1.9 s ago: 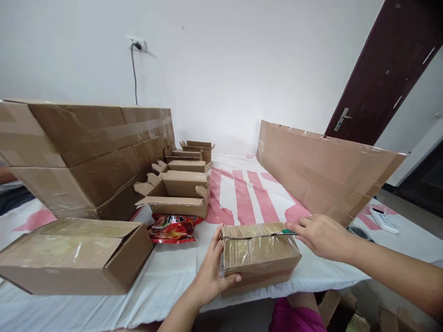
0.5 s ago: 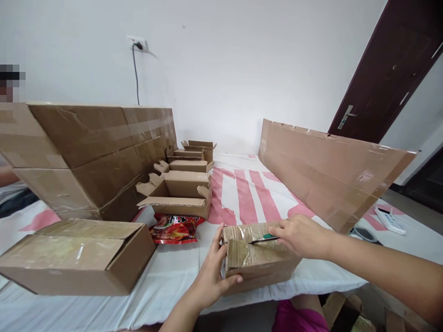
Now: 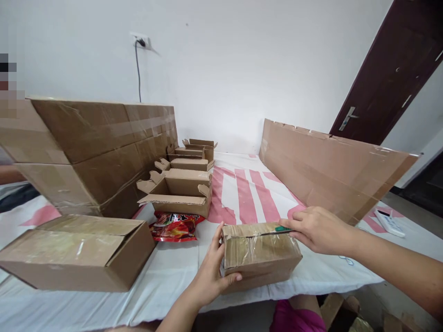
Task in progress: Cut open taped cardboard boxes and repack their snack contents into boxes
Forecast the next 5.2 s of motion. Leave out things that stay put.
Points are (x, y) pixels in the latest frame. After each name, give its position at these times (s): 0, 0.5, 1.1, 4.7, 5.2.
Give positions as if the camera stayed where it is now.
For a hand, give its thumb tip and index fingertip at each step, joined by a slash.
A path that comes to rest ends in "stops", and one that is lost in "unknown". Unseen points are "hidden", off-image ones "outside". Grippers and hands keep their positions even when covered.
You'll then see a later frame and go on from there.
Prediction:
green utility knife: (284, 230) (268, 239) (311, 230) (316, 273) (316, 273)
right hand: (291, 232)/(282, 227) (275, 241)/(266, 234) (317, 231)/(306, 226) (354, 260)/(358, 259) (309, 234)/(303, 235)

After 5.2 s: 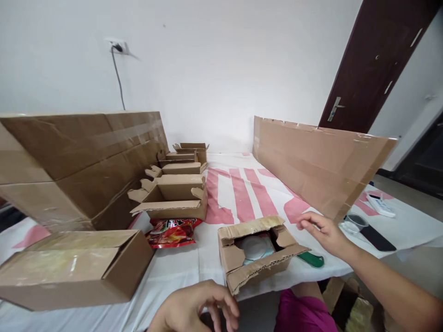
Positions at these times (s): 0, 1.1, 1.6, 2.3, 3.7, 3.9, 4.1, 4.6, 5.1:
taped cardboard box with ragged flaps: (258, 253) (260, 253) (257, 249) (252, 259) (189, 254) (188, 252) (183, 242) (178, 225) (176, 214)
pack of wet wipes: (257, 248) (257, 248) (252, 250) (251, 230) (264, 242) stops
right hand: (301, 224)/(297, 225) (266, 244)/(252, 231) (267, 262)/(252, 246) (262, 217)/(254, 207) (278, 243)/(277, 230) stops

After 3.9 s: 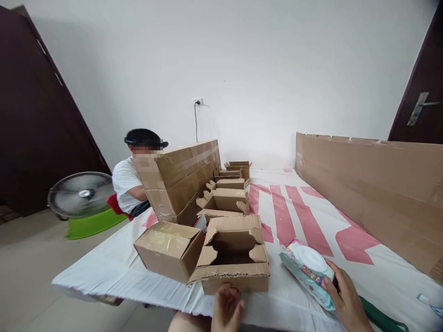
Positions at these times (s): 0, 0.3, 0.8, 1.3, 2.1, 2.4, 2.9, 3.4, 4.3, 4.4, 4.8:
taped cardboard box with ragged flaps: (233, 256) (233, 242) (229, 229) (227, 221) (237, 212) stops
pack of wet wipes: (308, 270) (308, 270) (308, 270) (308, 269) (282, 220) (281, 220) (274, 239) (227, 257) (230, 237) (228, 236) (230, 230)
right hand: (325, 277)/(324, 262) (325, 278)/(324, 262) (326, 277)/(324, 262) (326, 277)/(328, 262) (292, 230)/(295, 219) (291, 232)/(293, 223) (290, 236)/(288, 234) (257, 286)/(241, 263) (257, 278)/(246, 252) (257, 278)/(246, 254) (258, 276)/(246, 260)

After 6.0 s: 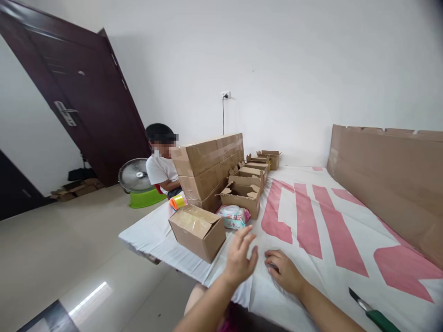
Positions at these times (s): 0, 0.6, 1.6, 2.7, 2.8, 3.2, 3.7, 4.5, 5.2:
taped brown cardboard box: (198, 231) (217, 241) (318, 295) (316, 297) (316, 297) (316, 295) (316, 294) (315, 296) (317, 299)
green utility knife: (375, 315) (375, 315) outside (317, 273) (323, 277) (364, 293) (431, 316) outside outside
left hand: (250, 244)/(251, 232) (195, 227)/(195, 230) (276, 287)/(280, 269) (275, 288)/(278, 270) (275, 287)/(278, 270) (274, 287)/(277, 270) (274, 286)/(277, 269) (274, 286)/(276, 269) (277, 296)/(268, 266)
right hand: (272, 269)/(264, 265) (269, 264)/(267, 248) outside/(388, 311) (328, 281)/(312, 266) (336, 285)/(319, 270) (384, 306)/(360, 286) (438, 327)/(416, 301) (375, 326)/(366, 292) outside

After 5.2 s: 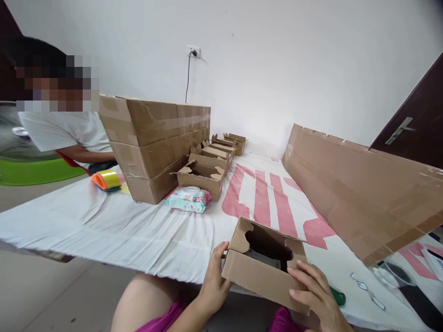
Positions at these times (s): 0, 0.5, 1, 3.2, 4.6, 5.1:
taped brown cardboard box: (267, 264) (270, 259) (272, 260) (272, 262) (269, 255) (269, 260)
small blue-edged white label: hidden (232, 255) (229, 257) (370, 286) (363, 285) (363, 285)
left hand: (232, 269)/(227, 244) (228, 267)/(228, 248) (230, 259)/(232, 247) (220, 266)/(223, 263) (246, 272)/(246, 249) (242, 281)/(244, 276)
right hand: (296, 321)/(290, 294) (304, 284)/(298, 270) (304, 283)/(297, 269) (362, 278)/(362, 275) (304, 274)/(301, 254) (285, 275)/(276, 250)

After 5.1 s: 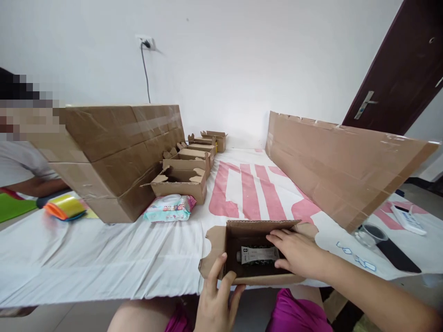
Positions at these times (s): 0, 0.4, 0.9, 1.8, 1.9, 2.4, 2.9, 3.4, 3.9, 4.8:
taped brown cardboard box: (260, 253) (259, 260) (260, 258) (229, 244) (221, 240) (188, 242) (180, 240) (167, 235) stops
green and white drink carton: (258, 255) (257, 259) (254, 247) (314, 241) (301, 242) (270, 253) (269, 251) (269, 253) (269, 251) (252, 203)
left hand: (234, 281)/(235, 276) (234, 291)/(235, 285) (233, 285)/(234, 273) (198, 274)/(195, 271) (192, 273)/(189, 269) (153, 269)/(153, 263) (144, 266)/(143, 263) (131, 254)/(132, 246) (236, 272)/(240, 250) (244, 212)/(242, 199)
right hand: (276, 263)/(266, 241) (277, 269)/(260, 246) (270, 253)/(258, 234) (327, 248)/(318, 243) (313, 249)/(305, 247) (280, 262)/(277, 249) (277, 258)/(276, 247) (277, 262)/(275, 249) (276, 261)/(280, 246) (258, 211)/(263, 198)

